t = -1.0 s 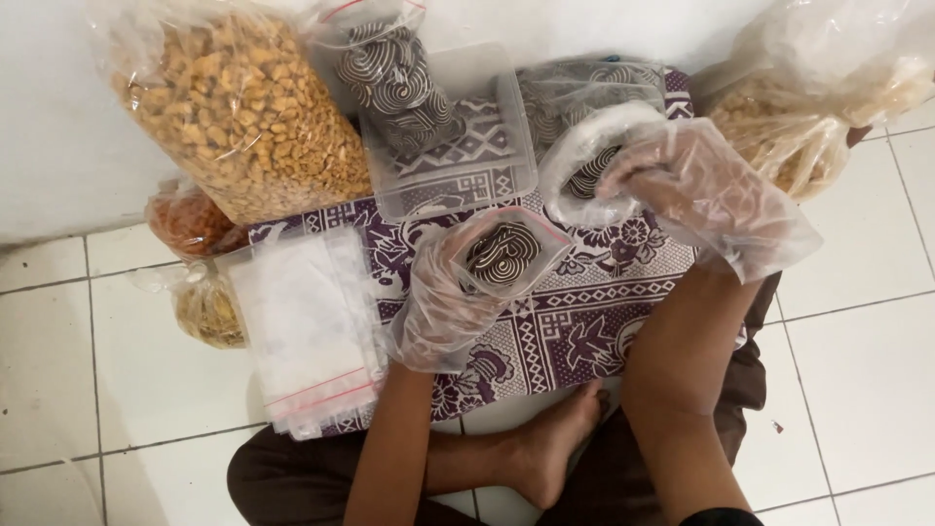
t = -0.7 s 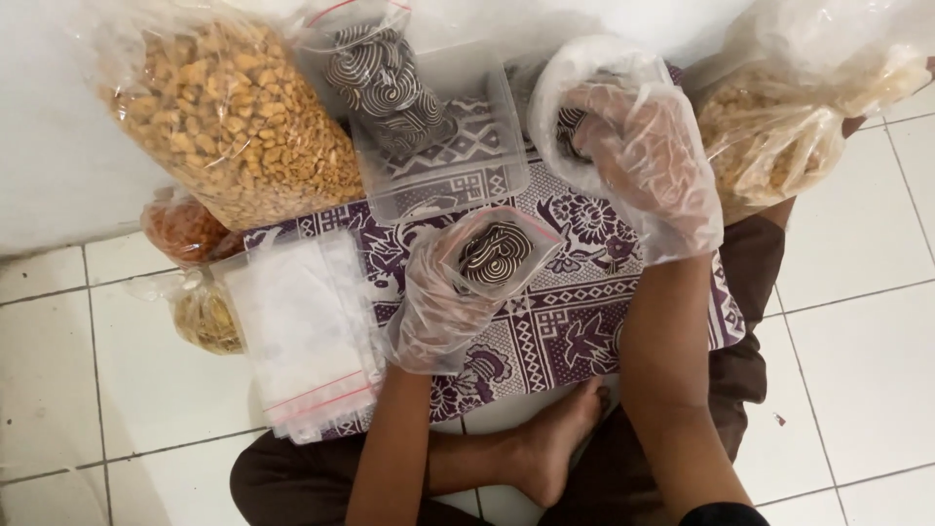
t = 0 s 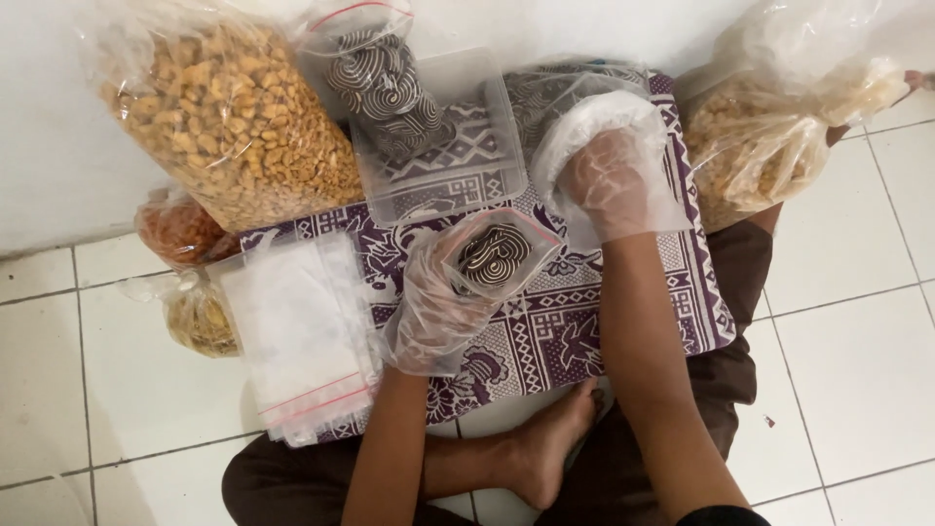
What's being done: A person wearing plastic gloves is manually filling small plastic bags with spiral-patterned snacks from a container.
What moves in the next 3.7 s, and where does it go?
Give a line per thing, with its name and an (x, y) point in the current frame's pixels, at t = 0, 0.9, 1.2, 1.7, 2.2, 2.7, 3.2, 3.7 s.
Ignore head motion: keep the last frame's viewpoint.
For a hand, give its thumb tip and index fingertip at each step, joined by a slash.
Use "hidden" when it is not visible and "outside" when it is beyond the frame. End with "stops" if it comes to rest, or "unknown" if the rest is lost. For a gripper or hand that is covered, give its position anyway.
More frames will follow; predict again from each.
small zip bag of spiral snacks: (498, 254) (503, 268) (507, 254) (508, 251) (502, 260) (498, 272) stops
handful of spiral snacks: hidden hidden hidden (616, 187) (514, 230) hidden hidden hidden
left hand: (495, 271)/(446, 241) (525, 284)/(491, 225) (527, 277)/(475, 220) (525, 280)/(492, 216) (474, 252)/(482, 231) (484, 261)/(486, 232) (480, 262)/(481, 237) (482, 264)/(479, 238)
right hand: (535, 137)/(552, 157) (528, 125)/(539, 124) (531, 131)/(542, 122) (573, 188)/(581, 163) (510, 236)/(501, 158) (496, 229)/(485, 159) (487, 234)/(482, 172) (495, 215)/(488, 171)

